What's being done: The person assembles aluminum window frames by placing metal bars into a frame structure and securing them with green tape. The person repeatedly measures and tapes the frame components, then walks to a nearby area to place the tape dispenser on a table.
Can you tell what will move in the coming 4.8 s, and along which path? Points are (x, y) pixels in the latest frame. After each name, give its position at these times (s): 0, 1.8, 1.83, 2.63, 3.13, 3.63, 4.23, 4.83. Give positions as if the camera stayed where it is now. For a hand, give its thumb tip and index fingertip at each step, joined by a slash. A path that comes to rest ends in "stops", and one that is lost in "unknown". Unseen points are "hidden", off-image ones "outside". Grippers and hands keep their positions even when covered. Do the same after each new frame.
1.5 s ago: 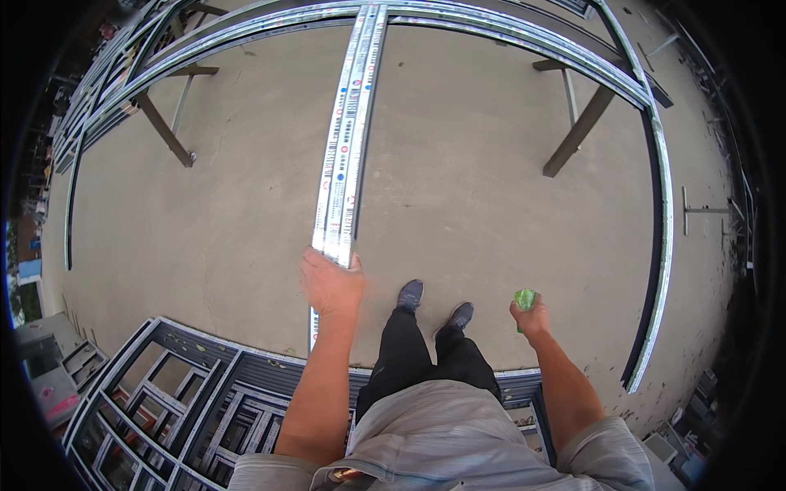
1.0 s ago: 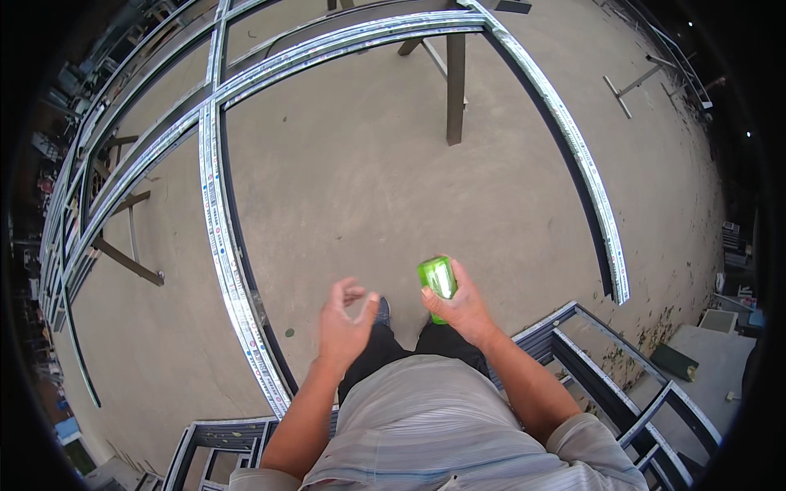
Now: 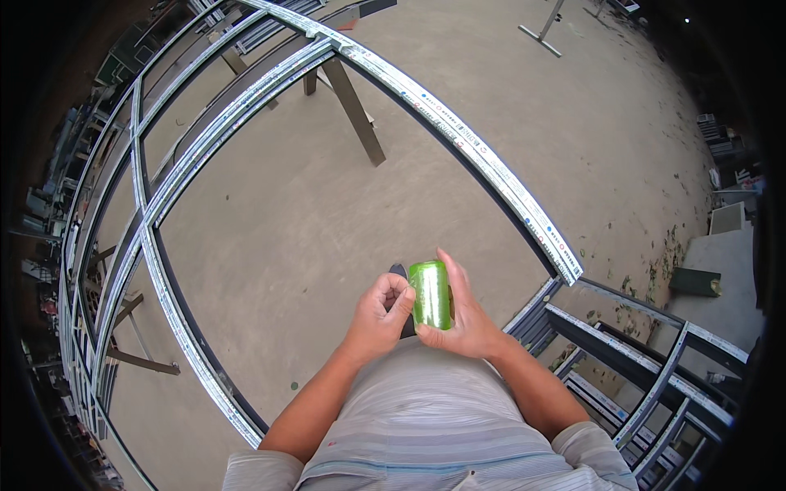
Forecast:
green roll of stretch tape: (430, 295) hidden hidden (477, 202) (474, 196) (472, 199) (468, 186) (469, 183)
left hand: (413, 291)/(410, 295) (465, 197)/(467, 205) (467, 195)/(469, 204) (476, 192)/(464, 197) (479, 183)/(468, 188) (478, 192)/(466, 194) (471, 188)/(470, 177) (470, 190)/(468, 178)
right hand: (417, 332)/(444, 251) (499, 196)/(476, 164) (494, 198)/(473, 166) (492, 217)/(471, 200) (500, 166)/(509, 138) (482, 186)/(491, 140) (482, 191)/(483, 144) (483, 208)/(447, 157)

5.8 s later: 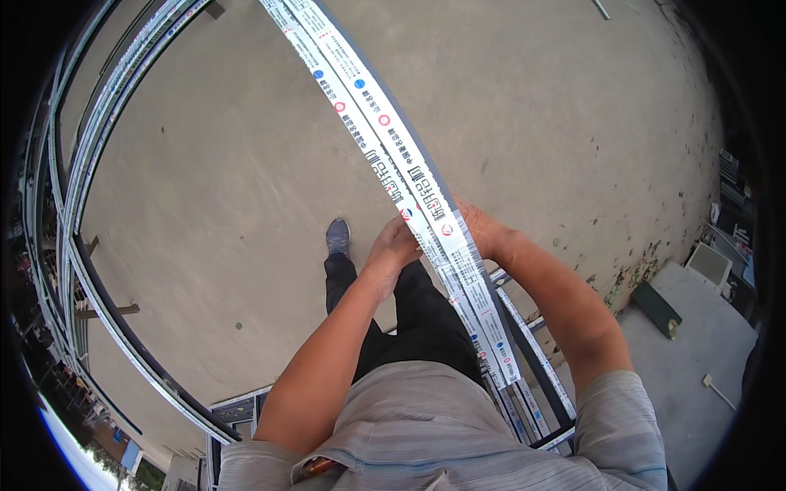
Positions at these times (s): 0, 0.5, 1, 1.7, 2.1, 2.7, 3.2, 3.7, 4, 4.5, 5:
green roll of stretch tape: (379, 274) (368, 274) (477, 247) (418, 240) (402, 283) (496, 214) (492, 195) (477, 183) (471, 182) (558, 234) (327, 302)
left hand: (422, 232)/(418, 218) (371, 277)/(374, 258) (411, 292)/(416, 261) (432, 242)/(423, 226) (399, 302)/(404, 263) (457, 287)/(457, 243) (446, 262)/(483, 227) (447, 248)/(467, 234) (441, 244)/(465, 232) (438, 275)/(474, 235) (334, 348)/(300, 275)
right hand: (423, 251)/(409, 202) (468, 225)/(489, 156) (493, 271)/(434, 226) (433, 252)/(428, 200) (440, 288)/(467, 226) (483, 237)/(513, 194) (478, 214)/(503, 181) (468, 200)/(488, 177) (462, 199)/(484, 175) (548, 230)/(557, 222) (293, 329)/(328, 256)

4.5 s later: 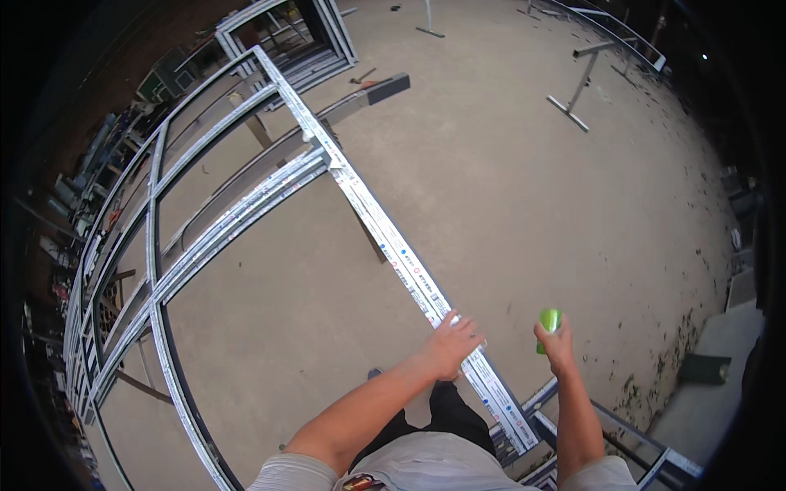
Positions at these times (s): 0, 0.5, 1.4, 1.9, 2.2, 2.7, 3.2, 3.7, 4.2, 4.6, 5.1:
green roll of stretch tape: (548, 328) (387, 354) (253, 321) (221, 273) (203, 265) (181, 265) (178, 258) (178, 248) (190, 244) (206, 247) (217, 247)
left hand: (460, 369)/(480, 337) (387, 386)/(371, 346) (251, 336)/(240, 309) (239, 294)/(211, 259) (217, 281)/(191, 248) (189, 287)/(176, 245) (186, 279)/(175, 239) (179, 271)/(186, 233) (171, 258)/(197, 237) (203, 254)/(203, 250) (213, 252)/(213, 254)
right hand: (538, 326)/(546, 320) (369, 356)/(389, 333) (249, 299)/(261, 288) (200, 277)/(225, 253) (189, 262)/(215, 246) (174, 260)/(195, 240) (170, 251)/(188, 232) (168, 260)/(191, 222) (197, 275)/(195, 215) (214, 269)/(194, 228) (224, 268)/(203, 226)

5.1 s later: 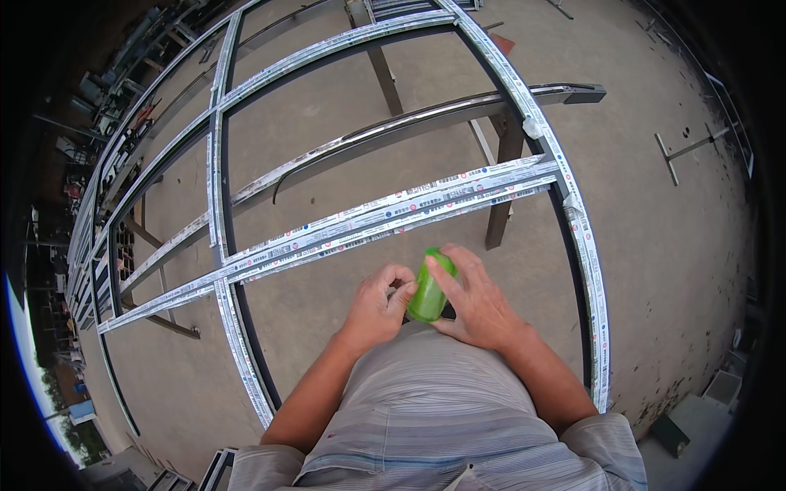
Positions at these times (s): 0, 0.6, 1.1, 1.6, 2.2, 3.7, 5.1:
green roll of stretch tape: (431, 286) (441, 275) (428, 256) (390, 276) (397, 237) (376, 216) (380, 238)
left hand: (414, 286)/(409, 286) (409, 263)/(411, 266) (363, 180)/(361, 183) (371, 194)/(369, 196) (387, 223)/(391, 225) (380, 200)/(378, 214) (365, 177)/(377, 196)
right hand: (438, 319)/(427, 259) (439, 302)/(442, 238) (413, 278)/(450, 222) (374, 286)/(420, 258) (367, 251)/(377, 249) (357, 211)/(372, 214) (361, 260)/(405, 217)

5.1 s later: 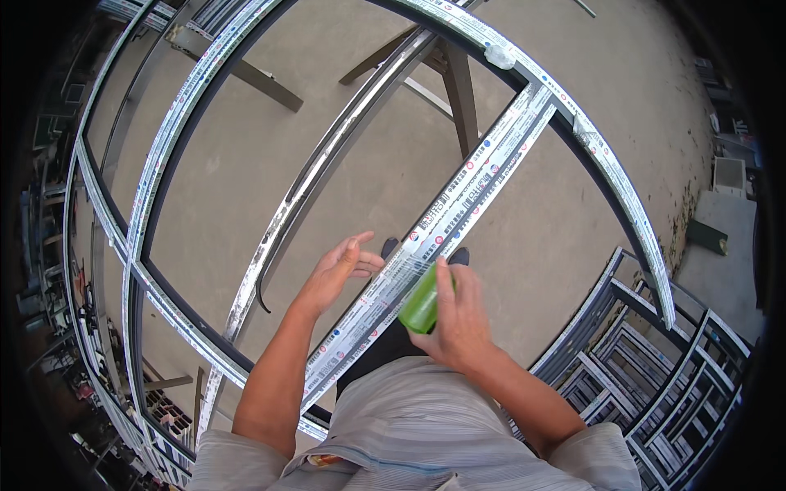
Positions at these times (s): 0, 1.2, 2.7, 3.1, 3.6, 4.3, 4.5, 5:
green roll of stretch tape: (426, 298) (346, 251) (331, 246) (354, 272) (446, 314) (424, 316) (419, 317) (441, 306)
left hand: (354, 239)/(372, 237) (348, 246)/(349, 249) (336, 246)/(339, 252) (351, 272)/(354, 270) (407, 292)/(377, 257) (410, 279)/(384, 232) stops
right hand: (419, 327)/(442, 263) (424, 302)/(463, 257) (422, 277)/(445, 248) (351, 302)/(355, 239) (437, 338)/(436, 305) (419, 320)/(418, 288) (423, 324)/(425, 289) (436, 321)/(450, 278)

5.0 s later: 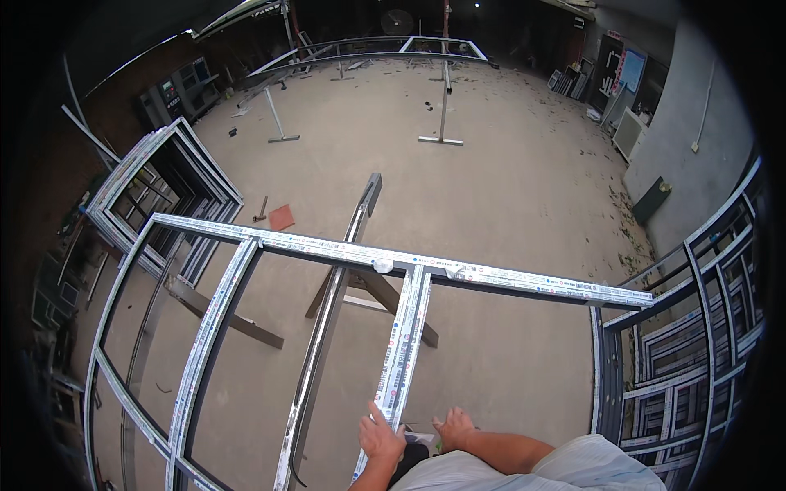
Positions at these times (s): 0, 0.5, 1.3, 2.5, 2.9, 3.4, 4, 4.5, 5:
green roll of stretch tape: (438, 442) hidden hidden (593, 446) (595, 447) (651, 394) (656, 338) (648, 278) (631, 238)
left hand: (403, 429)/(366, 404) (394, 427)/(359, 403) (377, 425)/(368, 398) (604, 358)/(601, 349) (627, 324)/(633, 306) (613, 316)/(612, 292) (609, 329)/(607, 316) (606, 337)/(601, 331) (611, 252)/(601, 253)
right hand: (440, 453)/(435, 421) (471, 438)/(468, 407) (547, 461)/(564, 446) (589, 441)/(602, 451) (596, 439)/(599, 456) (650, 390)/(655, 396) (655, 336)/(658, 336) (647, 279)/(647, 272) (632, 239)/(628, 233)

